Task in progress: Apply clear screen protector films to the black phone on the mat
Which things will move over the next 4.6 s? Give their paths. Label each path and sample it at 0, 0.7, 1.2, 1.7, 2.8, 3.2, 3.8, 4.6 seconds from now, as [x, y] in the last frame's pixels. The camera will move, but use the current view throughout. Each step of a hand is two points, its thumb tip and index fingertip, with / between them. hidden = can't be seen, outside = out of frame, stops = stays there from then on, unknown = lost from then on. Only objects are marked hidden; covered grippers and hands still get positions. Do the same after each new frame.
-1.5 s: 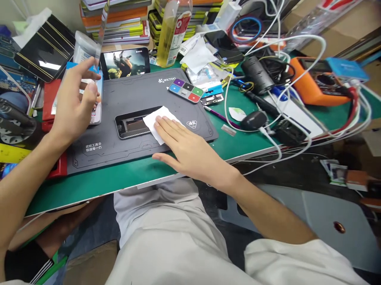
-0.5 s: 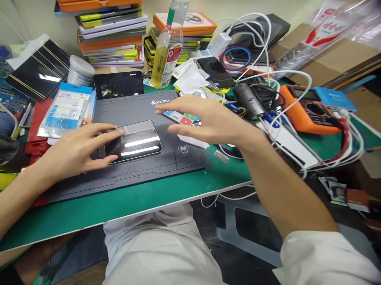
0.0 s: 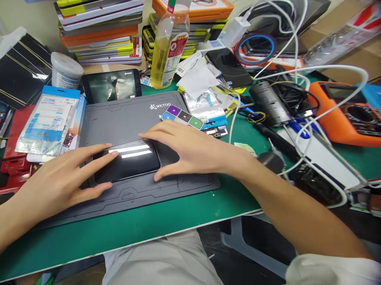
left hand: [105, 185]/[117, 153] [104, 187]/[117, 150] [105, 186]/[118, 153] [106, 186]/[119, 153] [107, 186]/[120, 154] [108, 186]/[120, 152] [105, 181]/[113, 143] [110, 189]/[109, 152]
right hand: [148, 179]/[136, 141] [148, 172]/[140, 147] [150, 171]/[139, 146] [151, 172]/[139, 145] [153, 173]/[139, 147] [153, 172]/[141, 148] [155, 171]/[143, 148] [156, 174]/[141, 150]

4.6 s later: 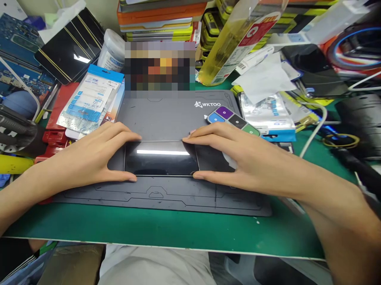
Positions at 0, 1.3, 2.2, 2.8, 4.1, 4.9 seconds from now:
clear screen protector film: [161, 158] [165, 156] [147, 164] [149, 167] stops
white cleaning wipe: [229, 161] hidden hidden hidden [173, 145] [160, 144]
left hand: [138, 179]/[140, 140] [132, 174]/[137, 140] [138, 177]/[142, 140] [134, 172]/[138, 137] [136, 175]/[143, 137] [137, 173]/[142, 137]
right hand: [190, 175]/[176, 145] [185, 174]/[176, 143] [156, 147]/[154, 127] [131, 128]/[123, 99] [176, 150]/[170, 155] [161, 145]/[153, 147]

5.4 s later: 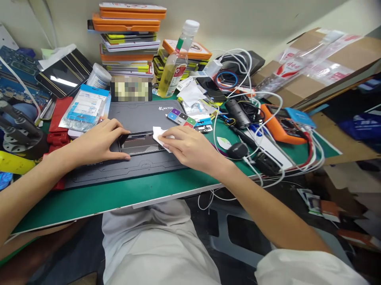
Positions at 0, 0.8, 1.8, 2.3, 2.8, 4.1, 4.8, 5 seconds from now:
clear screen protector film: [142, 143] [142, 143] [142, 143] [142, 143] [142, 143] [149, 137] stops
white cleaning wipe: [160, 137] [156, 145] [164, 147] [166, 147] [137, 134] [175, 139] stops
left hand: [131, 158]/[130, 134] [130, 156]/[128, 133] [128, 157]/[127, 133] [130, 157]/[129, 134] [129, 158]/[129, 120] [115, 153]/[137, 137] [121, 155]/[134, 140] [119, 155]/[132, 141]
right hand: [164, 142]/[154, 144] [158, 150]/[151, 152] [167, 144]/[160, 148] [168, 147]/[161, 147] [127, 158]/[133, 139] [160, 139]/[155, 133] [159, 147]/[157, 136] [159, 148]/[157, 137]

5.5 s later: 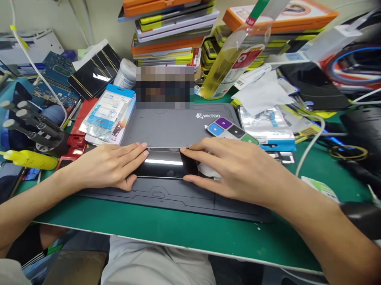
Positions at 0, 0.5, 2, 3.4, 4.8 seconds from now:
clear screen protector film: [164, 163] [162, 164] [167, 158] stops
left hand: [133, 168]/[146, 153] [136, 170]/[148, 155] [133, 167]/[162, 151] [139, 175]/[159, 145] [142, 176]/[156, 149]
right hand: [183, 169]/[182, 154] [184, 168]/[184, 154] [186, 168]/[184, 155] [187, 172]/[184, 146] [188, 171]/[184, 148]

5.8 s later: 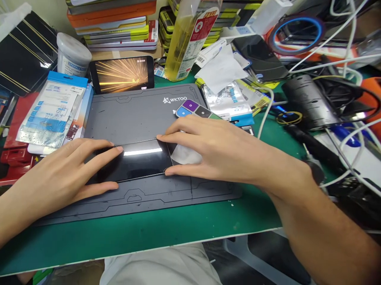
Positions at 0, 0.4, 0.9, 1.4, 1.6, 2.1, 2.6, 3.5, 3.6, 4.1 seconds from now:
clear screen protector film: [136, 160] [135, 160] [135, 161] [135, 161] [135, 160] [136, 161] [129, 163] stops
white cleaning wipe: [186, 155] [186, 155] [186, 155] [186, 155] [186, 155] [186, 155] [192, 156] [172, 156] [171, 155] [167, 157]
left hand: [112, 185]/[124, 147] [109, 184]/[126, 156] [108, 185]/[123, 156] [109, 184]/[126, 156] [109, 184]/[122, 157] [112, 183]/[121, 155] [114, 182]/[122, 143] [108, 174]/[120, 141] [106, 173]/[120, 141] [113, 179]/[121, 141]
right hand: [160, 169]/[155, 143] [160, 169]/[156, 143] [161, 167]/[156, 143] [160, 168]/[155, 143] [160, 167]/[156, 144] [163, 168]/[155, 142] [181, 148]/[169, 148] [172, 152]/[169, 163] [172, 153]/[169, 164] [171, 154]/[163, 164]

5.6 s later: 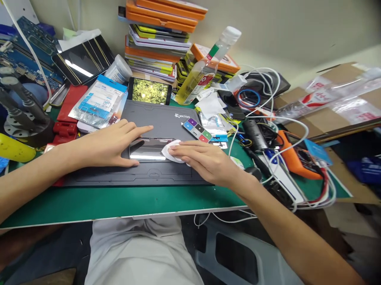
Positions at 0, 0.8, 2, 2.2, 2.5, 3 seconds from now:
white cleaning wipe: [173, 151] [173, 148] [160, 139] [137, 135] [171, 143] [149, 153]
left hand: [138, 162]/[151, 128] [139, 159]/[149, 125] [137, 160]/[146, 119] [137, 158]/[144, 118] [138, 161]/[146, 120] [136, 152]/[147, 122]
right hand: [178, 156]/[162, 154] [177, 148]/[163, 147] [161, 144]/[150, 140] [142, 143]/[133, 138] [174, 148]/[160, 143] [154, 165]/[140, 157]

